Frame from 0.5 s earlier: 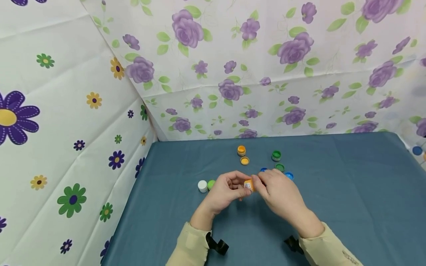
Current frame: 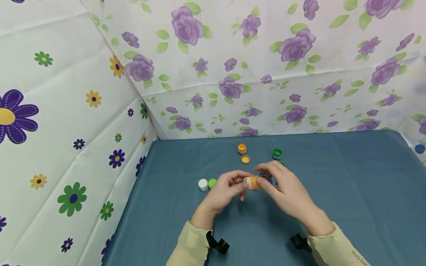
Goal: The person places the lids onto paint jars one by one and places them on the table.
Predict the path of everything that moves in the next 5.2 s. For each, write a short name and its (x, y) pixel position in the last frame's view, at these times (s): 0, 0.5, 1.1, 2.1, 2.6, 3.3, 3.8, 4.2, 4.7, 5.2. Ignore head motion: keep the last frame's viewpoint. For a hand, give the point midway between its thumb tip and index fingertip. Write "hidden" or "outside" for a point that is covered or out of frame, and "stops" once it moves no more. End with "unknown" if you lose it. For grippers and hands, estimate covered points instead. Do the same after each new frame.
orange paint jar: (249, 183) (248, 184) (249, 186) (244, 182) (207, 174) (191, 182) (192, 183) stops
orange jar lid: (254, 183) (254, 181) (253, 185) (246, 179) (206, 172) (191, 179) (192, 181) stops
left hand: (248, 178) (248, 180) (249, 184) (243, 179) (210, 172) (192, 180) (192, 181) (193, 182) (205, 158) (236, 146)
right hand: (251, 174) (250, 183) (253, 183) (245, 178) (259, 175) (260, 181) (261, 183) (262, 184) stops

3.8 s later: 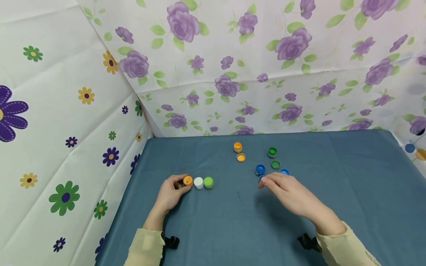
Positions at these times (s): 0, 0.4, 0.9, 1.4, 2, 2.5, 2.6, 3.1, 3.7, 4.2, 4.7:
yellow paint jar: (238, 147) (238, 147) (238, 147) (238, 147) (236, 146) (233, 158) (231, 162) (230, 166) stops
left hand: (188, 179) (188, 180) (201, 157) (232, 145) (236, 144) (235, 155) (234, 158) (231, 164) stops
right hand: (256, 181) (257, 183) (260, 182) (260, 184) (260, 187) (257, 176) (253, 169) (239, 155) (234, 159) (234, 164) (240, 162)

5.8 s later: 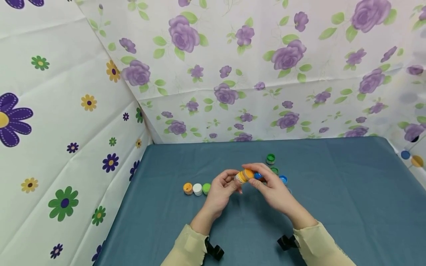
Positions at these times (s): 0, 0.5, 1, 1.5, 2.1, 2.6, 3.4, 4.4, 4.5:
yellow paint jar: (242, 177) (240, 179) (241, 181) (242, 182) (242, 182) (245, 186) (244, 183) (222, 185) (221, 187)
yellow jar lid: (248, 174) (245, 177) (247, 178) (248, 181) (247, 179) (248, 185) (249, 181) (223, 183) (222, 185)
left hand: (238, 175) (237, 176) (241, 182) (242, 182) (241, 181) (247, 186) (245, 180) (223, 183) (222, 185)
right hand: (242, 172) (239, 175) (241, 181) (247, 174) (244, 179) (248, 185) (248, 178) (283, 184) (282, 185)

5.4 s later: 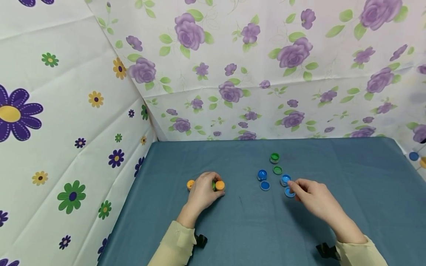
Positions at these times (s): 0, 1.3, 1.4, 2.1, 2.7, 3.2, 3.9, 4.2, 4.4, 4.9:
dark blue paint jar: (262, 175) (262, 175) (262, 175) (257, 172) (249, 175) stops
dark blue jar lid: (265, 185) (265, 185) (265, 185) (265, 185) (265, 185) (265, 187) (262, 177) (265, 171) (262, 173) (254, 176)
left hand: (221, 185) (259, 173) (259, 173) (256, 170) (247, 173) stops
right hand: (284, 187) (291, 186) (290, 185) (284, 187) (259, 181) (258, 186) (256, 175) (258, 169) (256, 171) (249, 172)

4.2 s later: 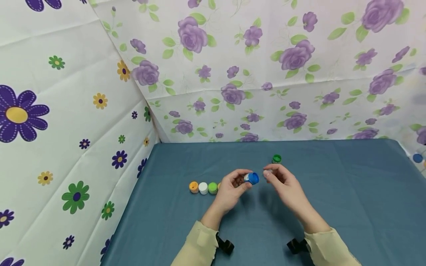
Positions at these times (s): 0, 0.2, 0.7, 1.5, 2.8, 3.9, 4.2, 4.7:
dark blue paint jar: (252, 178) (251, 179) (249, 179) (251, 181) (253, 181) (254, 185) stops
dark blue jar lid: (268, 172) (265, 174) (257, 177) (258, 180) (259, 181) (259, 184) stops
left hand: (249, 177) (249, 177) (248, 177) (250, 179) (252, 180) (254, 186) stops
right hand: (260, 170) (258, 172) (251, 174) (252, 183) (254, 178) (256, 181) (256, 184) (256, 186)

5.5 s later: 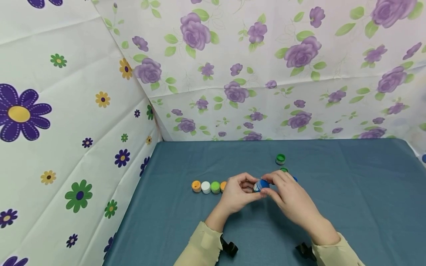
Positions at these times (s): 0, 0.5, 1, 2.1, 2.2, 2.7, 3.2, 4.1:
dark blue paint jar: (259, 186) (254, 184) (235, 186) stops
dark blue jar lid: (264, 184) (254, 181) (235, 184) stops
light blue paint jar: hidden hidden hidden (293, 183) (293, 183) (293, 183) (293, 182) (277, 175)
left hand: (258, 187) (254, 182) (235, 184) (234, 185) (236, 184) (276, 181) (287, 179) (276, 175)
right hand: (258, 184) (263, 181) (276, 184) (283, 184) (286, 182) (297, 181) (300, 185) (293, 189)

